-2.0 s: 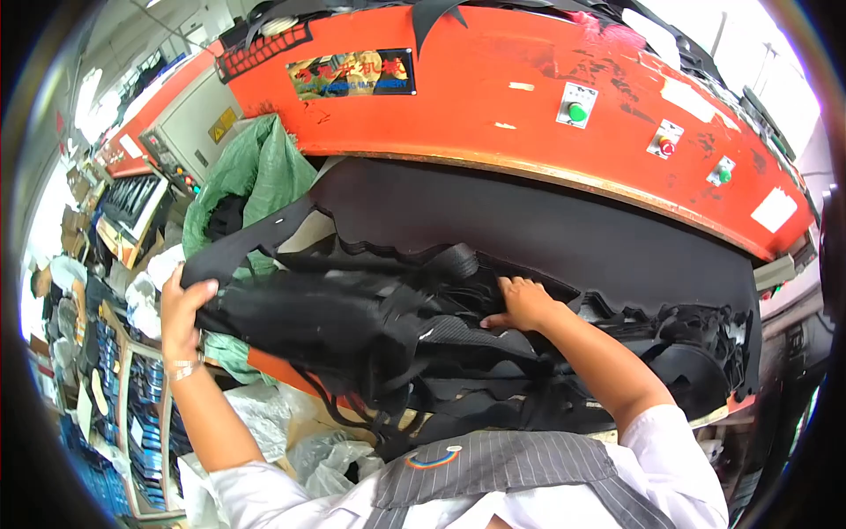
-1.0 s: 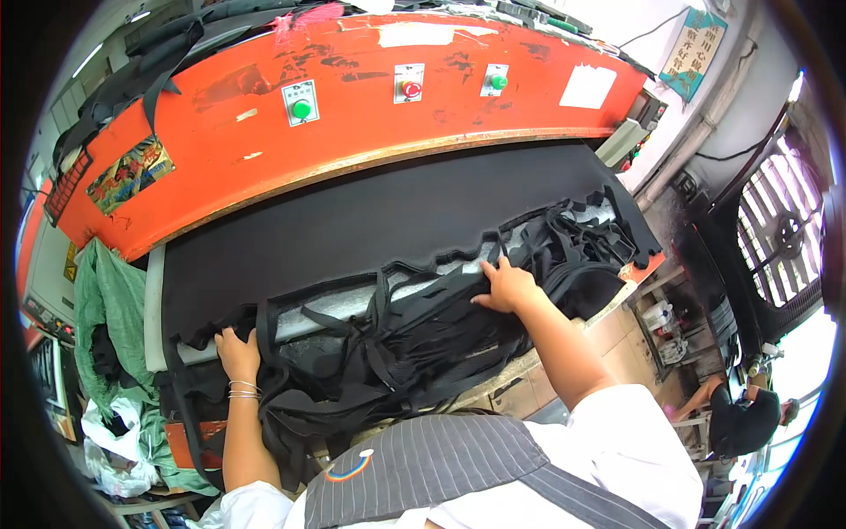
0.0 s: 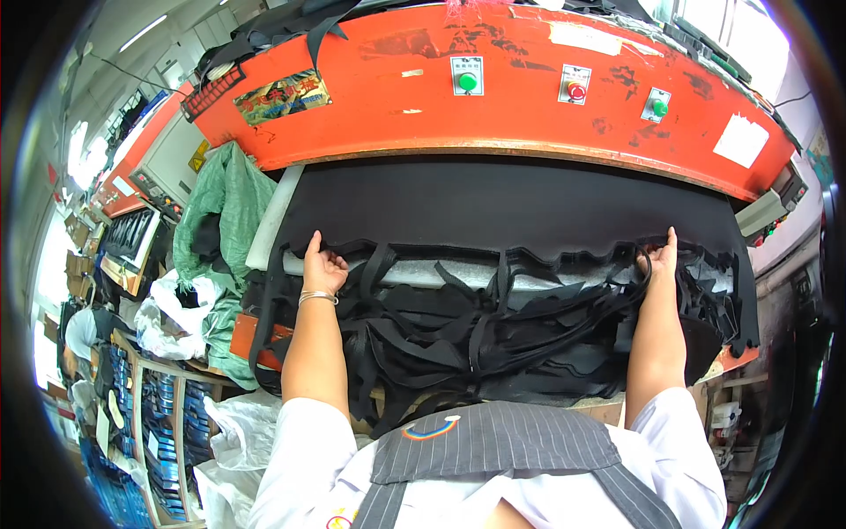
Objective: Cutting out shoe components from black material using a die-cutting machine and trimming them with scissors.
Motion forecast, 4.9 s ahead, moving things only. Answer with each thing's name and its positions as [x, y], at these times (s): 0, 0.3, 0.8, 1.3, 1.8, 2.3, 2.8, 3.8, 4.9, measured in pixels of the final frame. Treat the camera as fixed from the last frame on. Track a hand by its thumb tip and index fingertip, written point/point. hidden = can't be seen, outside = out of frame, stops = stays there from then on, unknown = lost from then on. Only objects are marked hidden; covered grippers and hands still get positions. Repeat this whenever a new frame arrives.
metal cutting die: [723, 320] [723, 320] [723, 320] [723, 320] [723, 320] [723, 320] [722, 321] [726, 307] [343, 219]
layered black material sheet: [502, 209] [520, 208] [570, 220] [577, 222] [575, 225] [577, 211] [559, 223] [425, 201] [425, 201]
left hand: [318, 231]/[330, 239] [325, 222]/[337, 228] [374, 229]/[379, 242] [363, 234]/[360, 247] [368, 233]/[364, 245] [364, 230]/[357, 245] [376, 254]/[366, 269] [309, 255]/[303, 259] [307, 246]/[302, 238]
right hand: [671, 225]/[656, 225] [719, 240]/[711, 234] [675, 231]/[672, 230] [677, 243]/[681, 248] [682, 246]/[681, 259] [648, 294]/[652, 291] [710, 354]/[713, 329] [749, 320]/[753, 308] [377, 234]/[380, 198]

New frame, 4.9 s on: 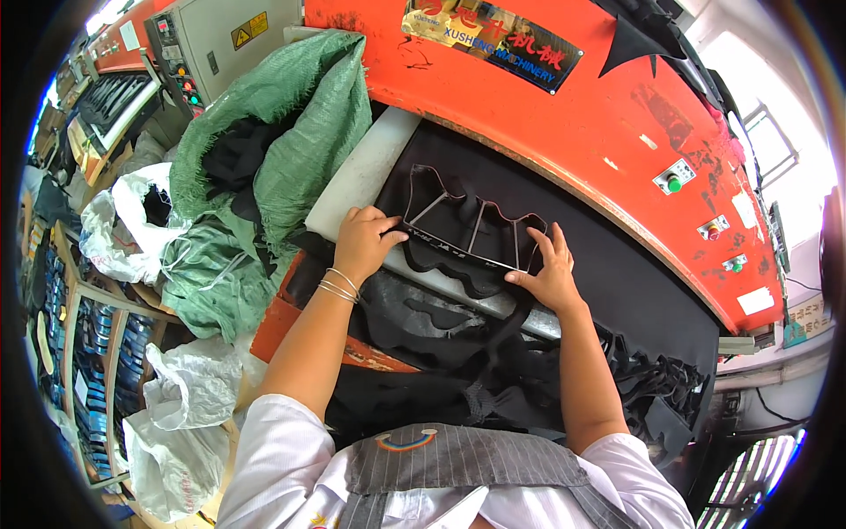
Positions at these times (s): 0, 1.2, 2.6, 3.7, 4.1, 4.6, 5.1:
metal cutting die: [472, 227] [471, 218] hidden hidden [507, 165] [461, 219] [461, 198]
left hand: [402, 236]/[393, 220] [399, 222]/[392, 214] [629, 214]/[624, 204] [535, 275]/[514, 282] [525, 330]/[499, 332] [404, 230]/[403, 220] [443, 188]/[435, 167]
right hand: [509, 266]/[531, 230] [507, 275]/[521, 245] [744, 256]/[750, 256] [678, 209]/[692, 195] [571, 191]/[575, 167] [466, 269]/[471, 245] [484, 263]/[481, 256]

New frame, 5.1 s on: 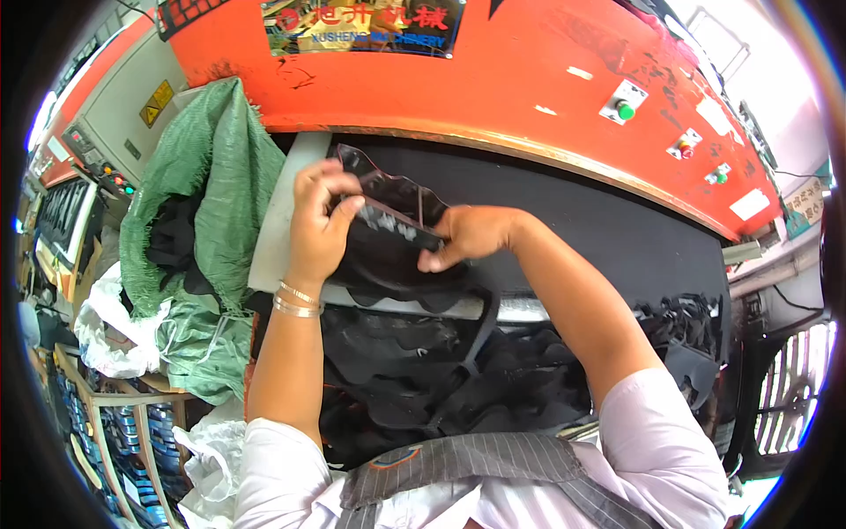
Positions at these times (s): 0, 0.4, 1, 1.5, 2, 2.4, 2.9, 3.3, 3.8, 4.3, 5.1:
metal cutting die: [390, 205] [570, 193] [712, 327] [706, 302] [483, 185] [412, 165] [402, 160] [408, 157] [425, 152] [503, 126] [503, 126]
left hand: [369, 201]/[355, 181] [405, 228]/[399, 199] [447, 222]/[436, 188] [479, 258]/[471, 221] [373, 243]/[363, 221] [350, 190]/[343, 179] [350, 188]/[343, 184] [351, 186]/[343, 181] [348, 186]/[340, 183] [473, 151]/[464, 146] [525, 257]/[502, 262]
right hand: [438, 264]/[436, 255] [567, 262]/[575, 253] [647, 322]/[639, 319] [646, 341]/[646, 327] [483, 231]/[480, 210] [426, 209]/[426, 193] [427, 205]/[426, 190] [469, 201]/[474, 169] [462, 202]/[468, 187] [641, 155]/[658, 141] [693, 216]/[709, 198]

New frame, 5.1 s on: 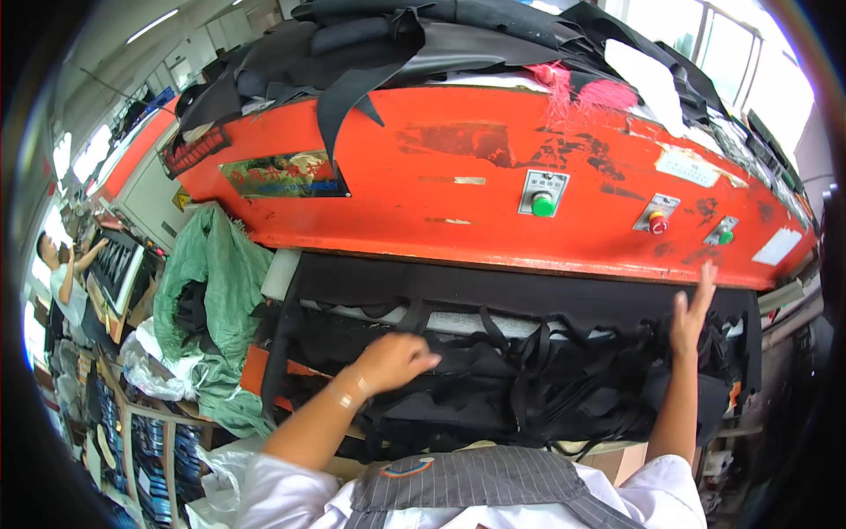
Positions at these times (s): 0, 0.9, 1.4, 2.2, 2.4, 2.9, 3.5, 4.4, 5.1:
metal cutting die: [310, 294] [310, 294] [328, 302] [346, 290] [348, 288] [392, 218] [627, 341] [464, 328] [468, 325]
left hand: [440, 362]/[424, 363] [379, 437]/[378, 431] [340, 309]/[332, 303] [344, 307]/[335, 305] [322, 298]/[315, 295] [344, 289]/[343, 268] [447, 374]/[458, 341] [406, 366]/[394, 349] [407, 353]/[399, 346]
right hand: [680, 293]/[704, 265] [647, 393]/[658, 381] [390, 318]/[399, 312] [343, 320]/[344, 274] [339, 327]/[353, 298] [328, 283]/[332, 261] [605, 287]/[593, 298] [505, 350]/[513, 343] [524, 371]/[543, 315]

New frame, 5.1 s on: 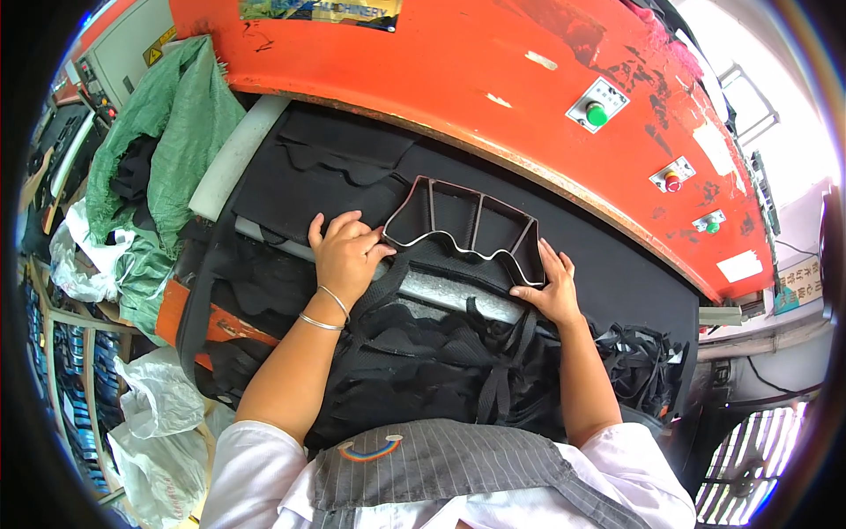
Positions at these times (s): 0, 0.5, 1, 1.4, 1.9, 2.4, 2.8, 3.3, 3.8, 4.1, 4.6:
metal cutting die: [465, 229] [472, 191] hidden hidden hidden [460, 230] [483, 250] [519, 201] [482, 195] [468, 184] [460, 181]
left hand: [390, 248]/[381, 238] [398, 198]/[386, 180] [604, 157]/[578, 155] [454, 261]/[430, 267] [455, 276]/[430, 283] [400, 262]/[396, 250] [437, 233]/[428, 211] [437, 276]/[436, 251] [403, 203]/[398, 186] stops
right hand: [510, 296]/[539, 241] [553, 234]/[581, 197] [735, 222]/[738, 229] [561, 302]/[562, 301] [541, 312]/[554, 319] [505, 288]/[505, 261] [485, 297]/[501, 288] [556, 249]/[563, 240] [503, 237]/[512, 219] [481, 230]/[490, 216] [494, 223]/[501, 203]

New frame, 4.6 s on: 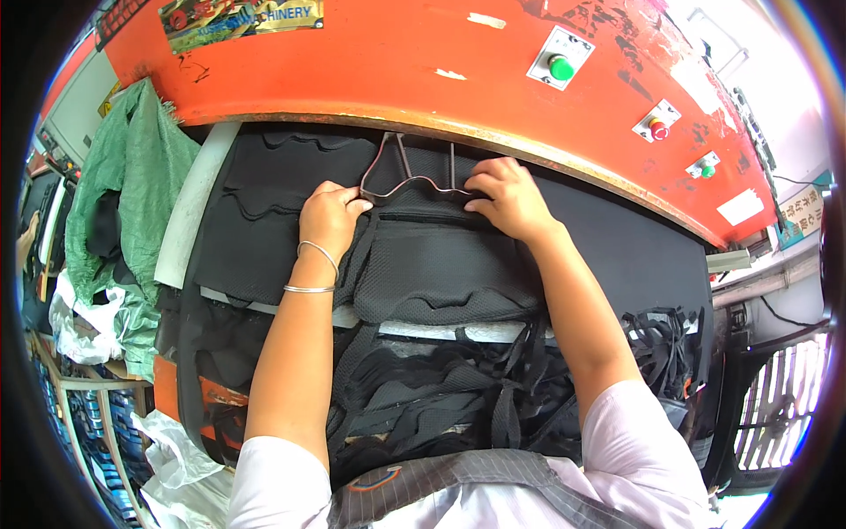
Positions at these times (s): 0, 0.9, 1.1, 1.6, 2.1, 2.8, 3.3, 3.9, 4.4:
metal cutting die: [426, 169] [491, 168] hidden hidden hidden [437, 190] [432, 188] [572, 167] [568, 390]
stack of black cut shoe pieces: hidden hidden hidden hidden hidden [437, 193] [437, 193] [437, 193] [461, 191]
left hand: [366, 204]/[361, 193] [459, 140]/[448, 121] [596, 107]/[584, 104] [489, 258]/[463, 264] [434, 333]/[427, 310] [369, 214]/[367, 205] [382, 223]/[372, 216] [436, 168]/[428, 158] [435, 195]/[417, 164]
right hand: [471, 207]/[474, 184] [678, 160]/[676, 154] [727, 158]/[731, 164] [674, 190]/[695, 167] [393, 403]/[370, 387] [491, 234]/[501, 226] [477, 208]/[495, 184] [563, 240]/[555, 219] [562, 377]/[574, 356]

